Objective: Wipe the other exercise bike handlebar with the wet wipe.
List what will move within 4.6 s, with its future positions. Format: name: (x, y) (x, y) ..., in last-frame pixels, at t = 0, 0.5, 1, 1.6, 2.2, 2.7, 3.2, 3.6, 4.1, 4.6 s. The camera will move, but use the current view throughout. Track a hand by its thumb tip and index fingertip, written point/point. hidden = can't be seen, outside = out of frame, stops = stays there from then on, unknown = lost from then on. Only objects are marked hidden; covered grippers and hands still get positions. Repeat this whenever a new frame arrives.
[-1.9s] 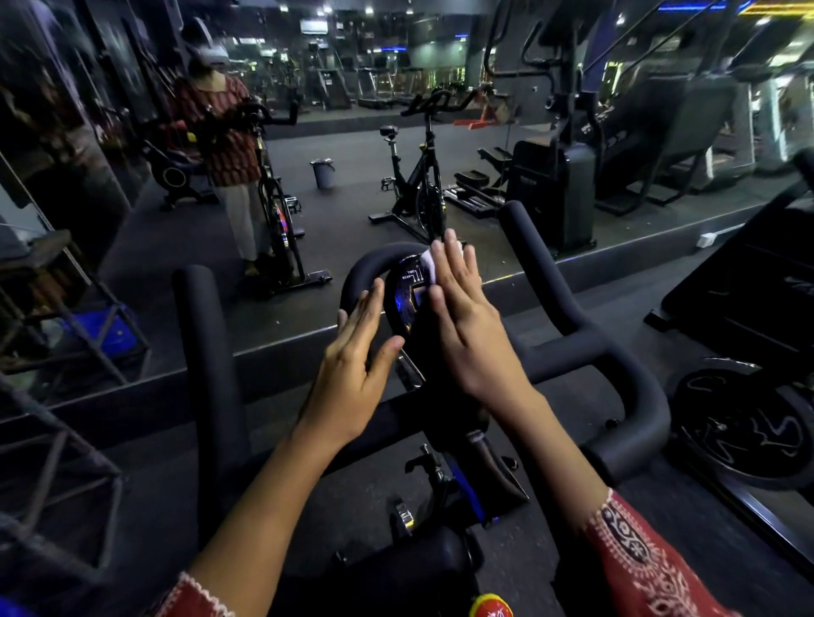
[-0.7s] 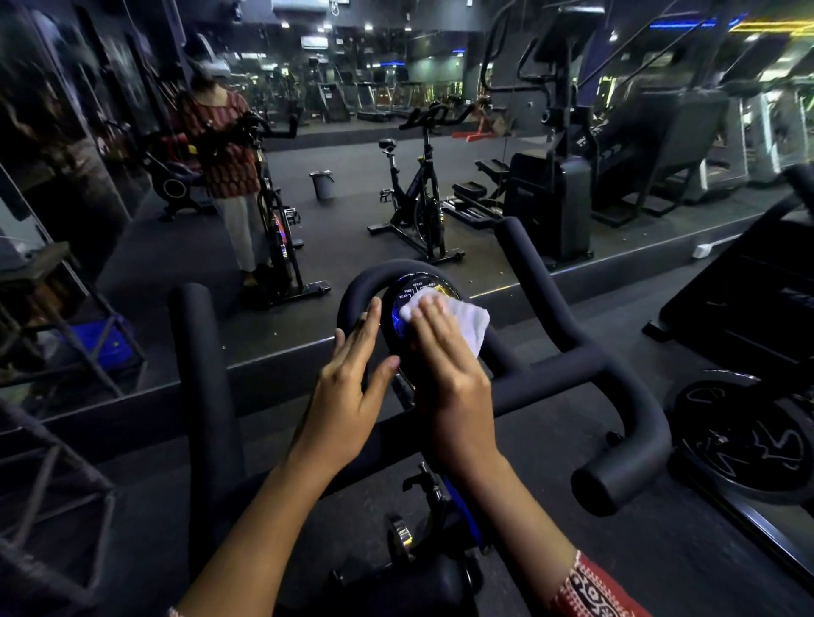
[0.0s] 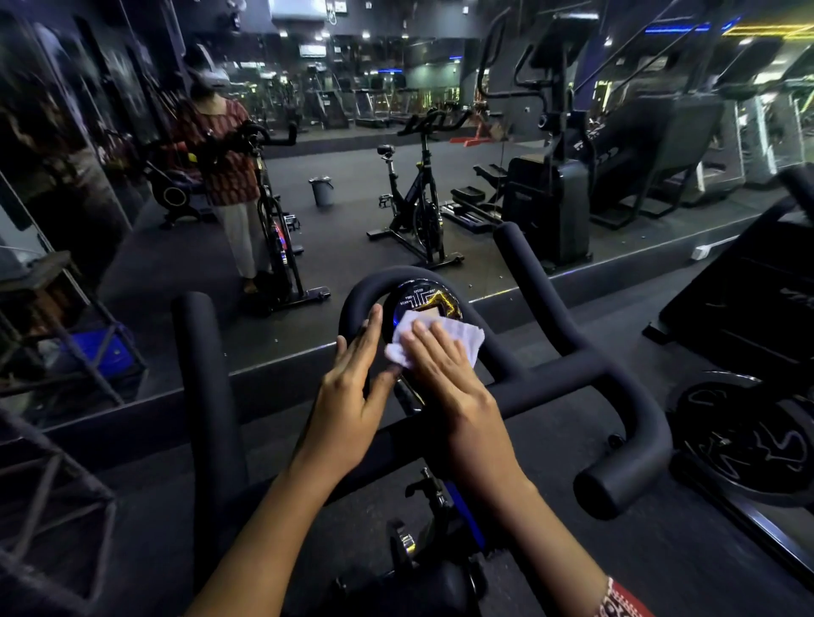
white wet wipe: (438, 337) (448, 361) (436, 363) (380, 282) (442, 276) (437, 285) (415, 272) (505, 364) (472, 396) (343, 289)
left hand: (398, 362)/(372, 305) (398, 360)/(371, 303) (358, 347)/(344, 306) (361, 293)/(338, 263) (396, 282)/(376, 256) (383, 284)/(376, 261) (370, 308)/(365, 266) (371, 391)/(372, 347) (388, 427)/(353, 377) (364, 448)/(347, 431)
right hand: (415, 383)/(411, 331) (436, 390)/(446, 337) (429, 414)/(404, 361) (386, 285)/(362, 283) (445, 278)/(437, 282) (456, 299)/(436, 284) (444, 309)/(419, 259) (529, 397)/(492, 332) (471, 471)/(440, 412) (339, 367)/(344, 342)

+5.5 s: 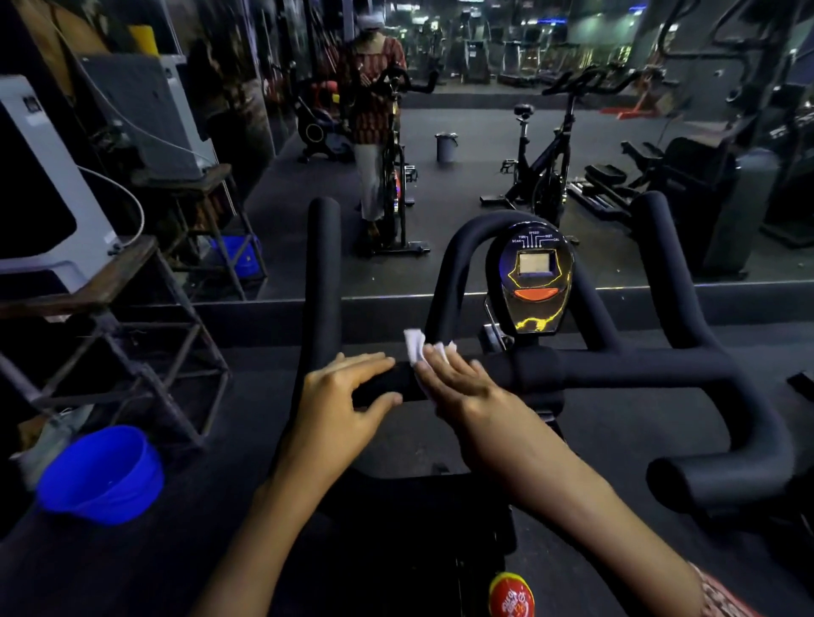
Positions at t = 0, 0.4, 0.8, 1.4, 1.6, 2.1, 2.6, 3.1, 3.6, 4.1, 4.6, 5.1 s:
white wet wipe: (424, 347) (349, 355) (505, 381) (632, 328) (626, 351) (685, 209) (663, 255) (651, 203) (642, 197) (667, 190) (634, 195) (678, 286)
left hand: (391, 403)/(388, 364) (345, 419)/(340, 370) (439, 413)/(435, 362) (603, 389)/(592, 342) (613, 387)/(602, 344) (645, 198)/(632, 223) (602, 197)/(622, 214) (611, 196)/(636, 207) (613, 198)/(637, 210) (623, 197)/(638, 210) (619, 197)/(638, 206) (646, 218)/(645, 250)
right hand: (454, 396)/(411, 352) (390, 393)/(349, 360) (556, 417)/(518, 377) (662, 364)/(628, 314) (672, 375)/(631, 336) (722, 247)/(703, 203) (669, 274)/(652, 275) (654, 228)/(652, 199) (642, 230)/(623, 221) (662, 189)/(648, 216) (652, 216)/(636, 201) (694, 306)/(668, 273)

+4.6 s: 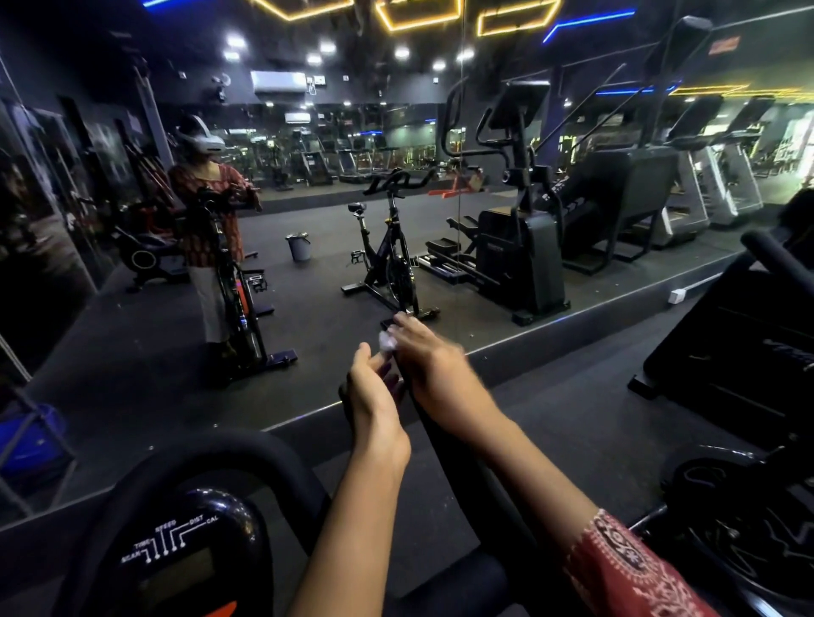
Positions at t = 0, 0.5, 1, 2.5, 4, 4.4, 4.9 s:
white wet wipe: (388, 341) (451, 458) (505, 499) (468, 537) (191, 575) (229, 548) (188, 471)
left hand: (369, 350)/(398, 349) (395, 378)/(418, 401) (505, 538)/(489, 534) outside/(373, 575) outside/(92, 570) outside/(86, 572) outside/(70, 571)
right hand: (410, 364)/(395, 344) (474, 480)/(437, 441) (504, 564)/(480, 520) (485, 589)/(457, 504) outside/(161, 587) outside/(195, 559) (158, 614)/(156, 480)

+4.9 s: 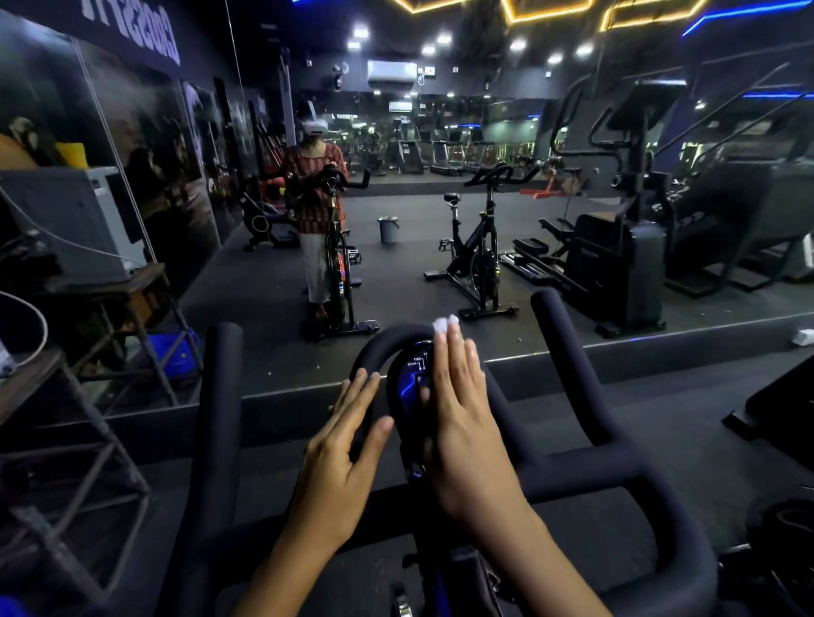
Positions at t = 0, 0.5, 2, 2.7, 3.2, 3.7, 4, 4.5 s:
white wet wipe: (445, 324) (417, 462) (482, 548) (472, 594) outside outside outside outside
left hand: (396, 417)/(377, 365) (353, 514)/(341, 441) (442, 609)/(421, 533) (429, 610)/(424, 551) outside outside/(219, 608) outside/(213, 611) outside/(175, 581)
right hand: (413, 405)/(437, 321) (436, 517)/(387, 459) outside/(449, 575) outside/(483, 570) outside/(457, 613) outside outside outside

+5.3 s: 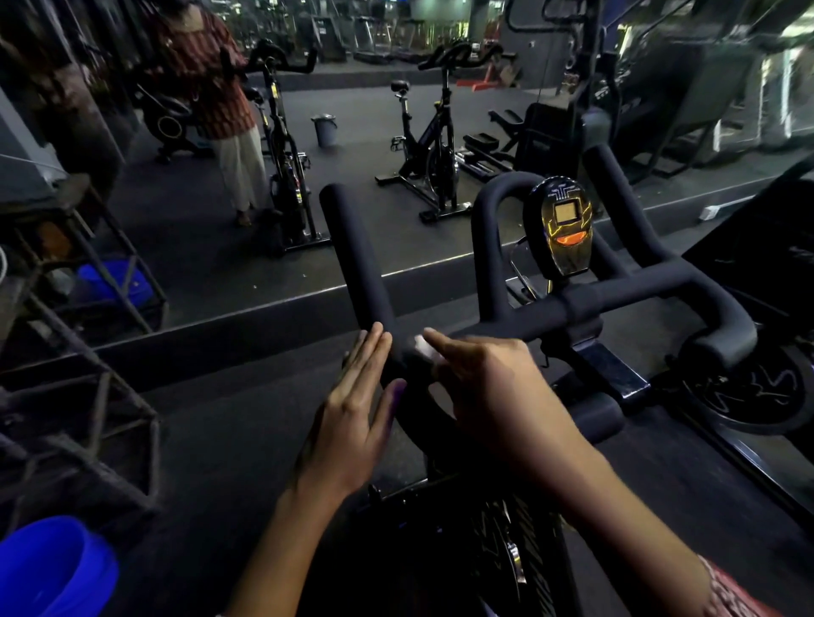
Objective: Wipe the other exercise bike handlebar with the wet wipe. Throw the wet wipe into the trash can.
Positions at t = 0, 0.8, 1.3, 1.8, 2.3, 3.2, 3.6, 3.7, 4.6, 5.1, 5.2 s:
white wet wipe: (426, 349) (499, 309) (572, 317) (637, 323) (707, 331) (654, 282) (634, 263) (628, 258) (761, 324) outside hidden
left hand: (403, 374)/(382, 329) (520, 368)/(487, 321) (727, 360)/(678, 327) (749, 357)/(714, 331) (743, 361)/(717, 329) (592, 338)/(586, 302) (635, 298)/(640, 249) (627, 300)/(633, 252) (738, 295)/(729, 282) outside unknown
right hand: (409, 378)/(399, 334) (568, 343)/(512, 294) (693, 349)/(677, 346) (748, 332)/(691, 329) (751, 322)/(695, 325) (631, 300)/(592, 282) (661, 299)/(614, 274) (677, 292)/(627, 272) (771, 320)/(777, 325) outside unknown

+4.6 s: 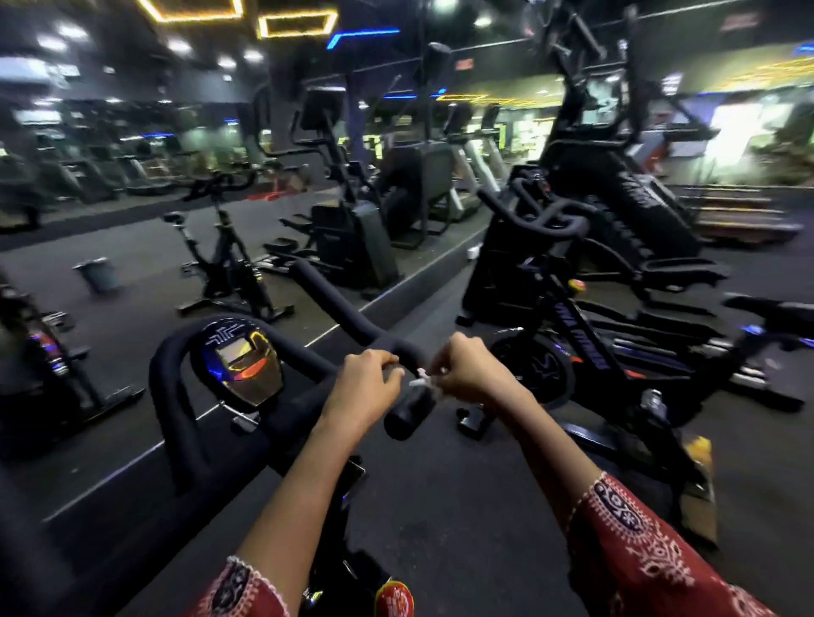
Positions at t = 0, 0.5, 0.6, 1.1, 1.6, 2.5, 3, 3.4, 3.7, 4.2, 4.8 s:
white wet wipe: (425, 380) outside outside hidden hidden hidden hidden outside outside outside hidden
left hand: (401, 364)/(399, 353) (760, 571)/(745, 531) outside unknown
right hand: (427, 376)/(436, 376) outside outside unknown

